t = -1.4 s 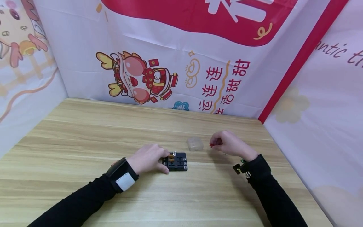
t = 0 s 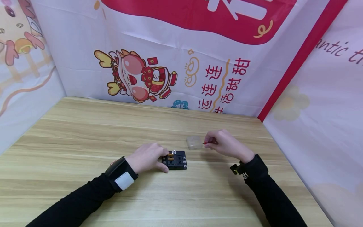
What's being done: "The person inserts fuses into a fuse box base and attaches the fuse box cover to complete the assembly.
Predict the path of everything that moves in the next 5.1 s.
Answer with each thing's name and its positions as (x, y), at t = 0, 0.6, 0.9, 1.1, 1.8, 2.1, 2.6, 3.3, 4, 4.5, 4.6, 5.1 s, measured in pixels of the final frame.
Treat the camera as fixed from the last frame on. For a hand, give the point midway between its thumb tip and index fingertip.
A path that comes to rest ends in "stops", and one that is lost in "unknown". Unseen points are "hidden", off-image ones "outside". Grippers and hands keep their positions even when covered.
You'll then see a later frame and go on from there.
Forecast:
red blade fuse: (205, 144) (201, 144) (199, 144) (198, 146) (191, 152) (188, 154) (182, 157) (177, 159) (171, 161) stops
right hand: (203, 145) (198, 146) (196, 147) (195, 148) (189, 153) (185, 156) (180, 159) (174, 162) (169, 163) stops

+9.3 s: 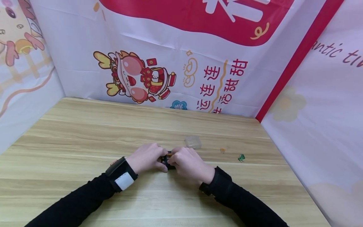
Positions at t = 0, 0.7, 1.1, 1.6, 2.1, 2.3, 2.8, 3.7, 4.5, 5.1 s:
right hand: (169, 163) (173, 163) (168, 163) (169, 162) (181, 150) (190, 143) (206, 139) (220, 144) (219, 148) (220, 148)

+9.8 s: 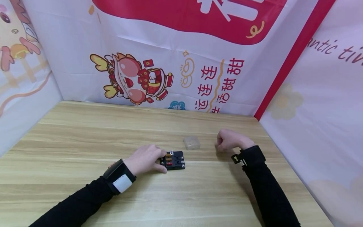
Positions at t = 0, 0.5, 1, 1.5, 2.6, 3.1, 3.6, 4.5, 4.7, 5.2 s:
orange blade fuse: (216, 147) (214, 146) (211, 143) (207, 140) (189, 147) (184, 150) (182, 152) (179, 153) (178, 154) (176, 154)
right hand: (218, 148) (214, 147) (209, 141) (206, 138) (187, 146) (183, 149) (180, 152) (177, 153) stops

